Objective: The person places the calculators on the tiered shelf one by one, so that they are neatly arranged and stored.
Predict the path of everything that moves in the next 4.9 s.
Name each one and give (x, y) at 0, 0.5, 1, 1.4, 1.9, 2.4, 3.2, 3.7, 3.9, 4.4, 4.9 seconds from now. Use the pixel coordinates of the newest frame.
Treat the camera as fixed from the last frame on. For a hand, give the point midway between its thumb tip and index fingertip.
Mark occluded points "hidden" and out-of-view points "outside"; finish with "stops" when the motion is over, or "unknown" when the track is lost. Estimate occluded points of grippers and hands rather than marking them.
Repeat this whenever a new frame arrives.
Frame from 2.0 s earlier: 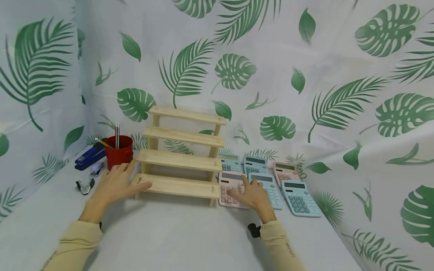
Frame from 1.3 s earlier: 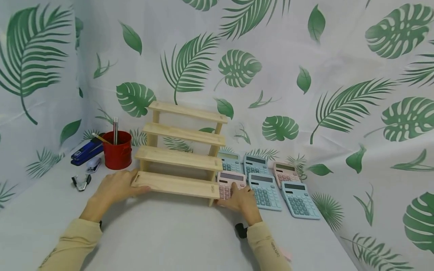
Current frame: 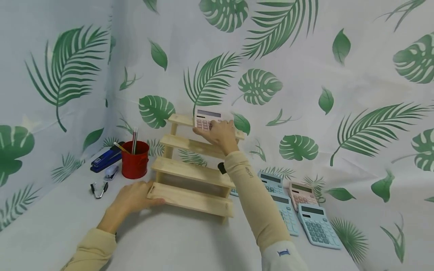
pink calculator: (208, 122) (191, 117) stops
light blue calculator: (286, 215) (286, 215) (286, 215) (286, 215) (282, 210) (281, 211) (272, 172) (242, 129) (237, 126) (228, 124) (224, 123)
right hand: (211, 127) (194, 122) (231, 143) (270, 189) (281, 211) (282, 214) (274, 169) (246, 137) (239, 133) (229, 128) (229, 127)

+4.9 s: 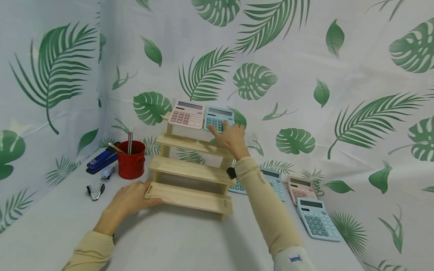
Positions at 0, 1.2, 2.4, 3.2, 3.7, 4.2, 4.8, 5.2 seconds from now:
light blue calculator: (318, 219) (316, 217) (279, 180) (224, 153) (206, 144) (185, 140) (182, 139) (182, 139)
right hand: (225, 123) (317, 209) (282, 183) (231, 158) (209, 145) (189, 145) (195, 145) (231, 159)

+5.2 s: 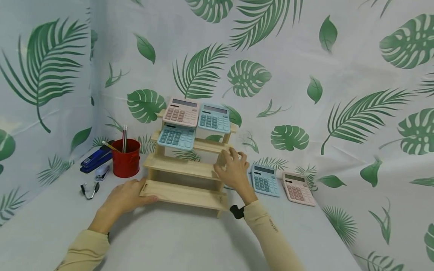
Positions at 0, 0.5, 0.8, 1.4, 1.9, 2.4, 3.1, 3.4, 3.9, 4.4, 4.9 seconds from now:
light blue calculator: (238, 177) (238, 177) (237, 174) (239, 171) (256, 164) (240, 157) (216, 147) (212, 143) stops
right hand: (226, 156) (242, 174) (239, 174) (241, 173) (259, 166) (244, 162) (221, 151) (215, 144) (212, 139) (239, 150) (264, 172)

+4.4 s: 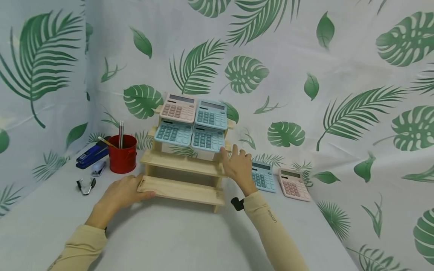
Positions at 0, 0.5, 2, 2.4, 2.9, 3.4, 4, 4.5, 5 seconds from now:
light blue calculator: (263, 177) (261, 172) (253, 171) (234, 176) (203, 172) (179, 163) (166, 158) stops
right hand: (236, 146) (260, 168) (258, 175) (241, 181) (212, 179) (185, 168) (172, 161) (193, 173) (266, 173)

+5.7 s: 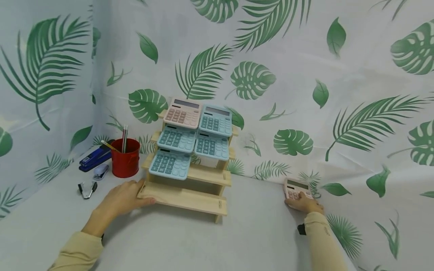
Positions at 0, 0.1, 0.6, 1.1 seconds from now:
pink calculator: (299, 193) (298, 194) (278, 189) (240, 194)
right hand: (300, 196) (298, 196) (284, 193) (248, 198)

